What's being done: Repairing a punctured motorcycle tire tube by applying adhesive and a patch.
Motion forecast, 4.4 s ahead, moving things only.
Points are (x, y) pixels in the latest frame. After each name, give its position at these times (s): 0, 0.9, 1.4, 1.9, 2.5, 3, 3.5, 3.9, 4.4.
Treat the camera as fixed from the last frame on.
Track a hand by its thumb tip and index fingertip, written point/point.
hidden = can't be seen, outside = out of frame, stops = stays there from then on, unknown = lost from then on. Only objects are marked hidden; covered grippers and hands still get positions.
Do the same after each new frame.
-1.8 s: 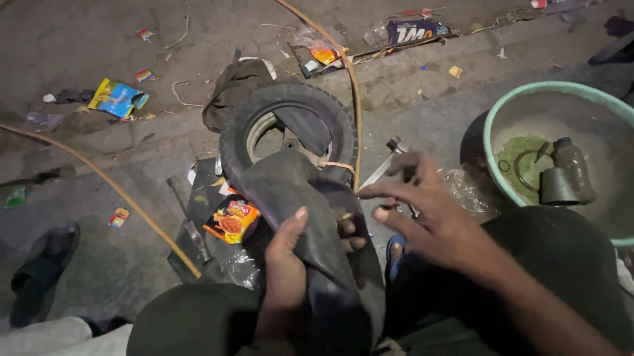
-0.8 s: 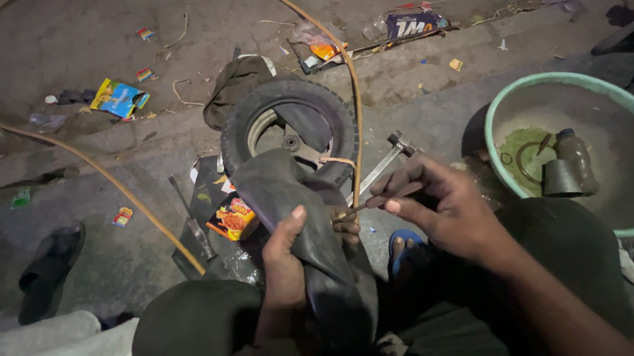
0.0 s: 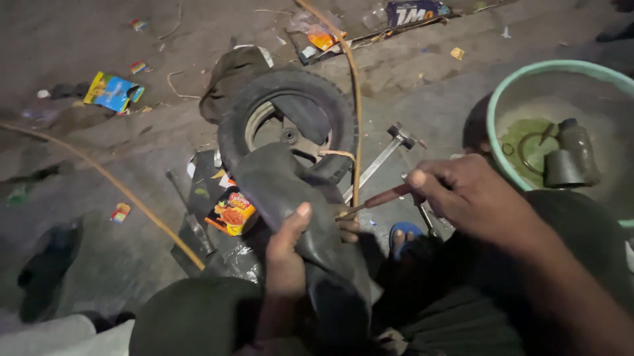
black rubber inner tube: (309, 232) (314, 229) (313, 230) (302, 213) (294, 219) (242, 226) (231, 225) (240, 215) (255, 233)
slim reddish-brown valve tool: (386, 197) (389, 194) (386, 196) (383, 196) (402, 140) (334, 210) stops
orange air hose with brass nozzle: (350, 55) (350, 55) (350, 55) (350, 55) (350, 55) (350, 55) (298, 97) (270, 85) hidden
left hand: (302, 208)/(345, 212) (302, 204)/(339, 210) (303, 204)/(341, 213) (326, 214)/(334, 213) (314, 213)/(314, 206) (273, 222)/(271, 212) (260, 226)/(264, 218) (254, 212)/(248, 194) (253, 211)/(262, 198)
right hand: (412, 182)/(417, 195) (406, 183)/(407, 187) (407, 189)/(404, 180) (405, 189)/(401, 180) (419, 137)/(421, 133) (412, 203)/(410, 187) (351, 267)/(343, 261) (379, 201)/(373, 172) unknown

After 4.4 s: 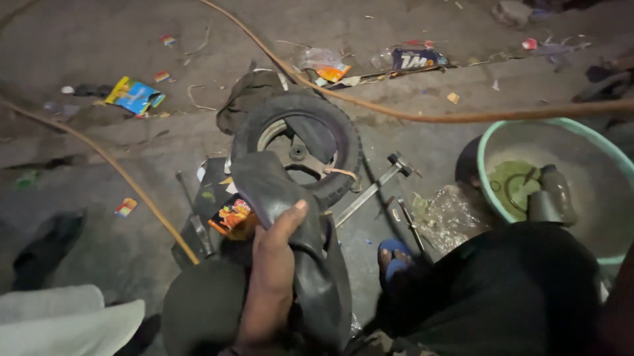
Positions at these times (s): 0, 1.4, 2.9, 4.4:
black rubber inner tube: (297, 227) (312, 179) (338, 172) (326, 167)
orange air hose with brass nozzle: hidden (362, 68) (388, 72) (394, 83)
left hand: (300, 205)/(304, 197) (342, 204)/(341, 191) (366, 209)/(366, 202) (335, 190)/(332, 162)

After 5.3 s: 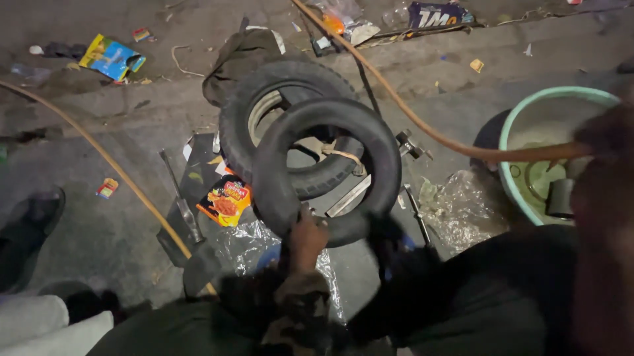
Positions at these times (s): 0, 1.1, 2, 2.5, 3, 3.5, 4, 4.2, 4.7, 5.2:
black rubber inner tube: (327, 170) (322, 141) (317, 137) (318, 137) (324, 138) stops
orange air hose with brass nozzle: (362, 59) (363, 54) (369, 57) (367, 52) (370, 51) (378, 49) (381, 48) stops
left hand: (320, 218)/(305, 203) (324, 177)/(320, 173) (321, 173)/(328, 179) (319, 172)/(326, 178) (324, 173)/(327, 187) (322, 172)/(325, 182) (314, 170)/(317, 184) (318, 168)/(320, 182) stops
right hand: (583, 111)/(591, 110) (350, 191)/(347, 187) (342, 186)/(345, 187) (341, 182)/(343, 184) stops

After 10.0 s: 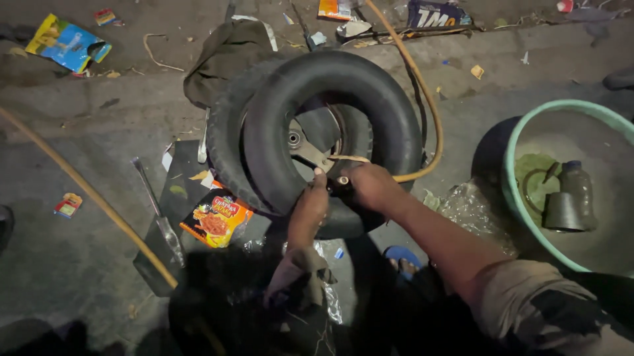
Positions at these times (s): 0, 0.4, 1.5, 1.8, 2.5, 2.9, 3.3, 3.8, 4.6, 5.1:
black rubber inner tube: (333, 140) (333, 139) (337, 142) (337, 141) (337, 141) (338, 141) (339, 142) (340, 143) (344, 144) (408, 186)
orange air hose with brass nozzle: (404, 51) (402, 50) (399, 51) (398, 52) (401, 51) (401, 52) (398, 54) (393, 63) (498, 89) (500, 21)
left hand: (318, 169)/(324, 189) (328, 175)/(329, 190) (331, 177)/(328, 190) (331, 176)/(328, 190) (332, 175)/(329, 191) (332, 175)/(327, 190) (332, 177)/(328, 190) (336, 178)/(330, 186) (325, 172)/(262, 178) (418, 236)/(291, 175)
right hand: (351, 184)/(343, 176) (345, 189)/(345, 188) (352, 191)/(350, 191) (352, 190)/(350, 191) (351, 189)/(350, 190) (353, 189)/(352, 191) (350, 191)/(351, 192) (351, 193)/(353, 193) (423, 267)/(420, 256) (402, 220)/(392, 205)

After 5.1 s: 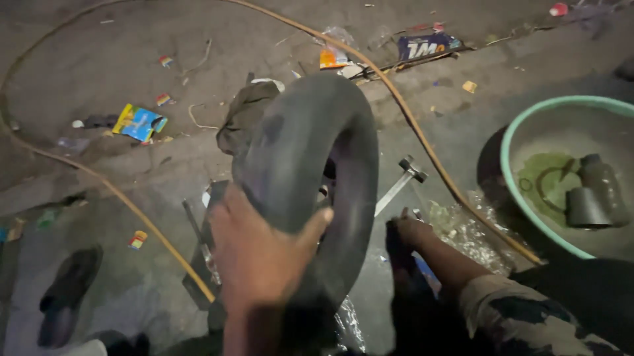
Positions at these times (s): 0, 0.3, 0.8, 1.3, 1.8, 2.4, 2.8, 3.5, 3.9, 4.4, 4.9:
black rubber inner tube: (307, 188) (300, 180) (341, 201) (353, 164) (311, 180) (329, 220) (326, 189) (357, 235) (335, 179) (353, 236) (284, 263)
left hand: (318, 220)/(230, 189) (316, 223)/(230, 181) (355, 260)/(327, 193) (368, 321)/(306, 208) outside/(297, 224) (327, 299)/(313, 231) (392, 342)/(341, 228) outside/(338, 217) (389, 348)/(313, 213) (404, 340)/(343, 216) (257, 252)/(208, 223)
right hand: (401, 234)/(391, 221) (395, 223)/(391, 218) (377, 193)/(374, 182) (523, 154)/(421, 148) (406, 336)/(403, 207) (370, 336)/(361, 236) (439, 250)/(426, 182) (525, 248)/(423, 187) (450, 289)/(412, 190) (423, 246)/(395, 198) (390, 256)/(375, 225)

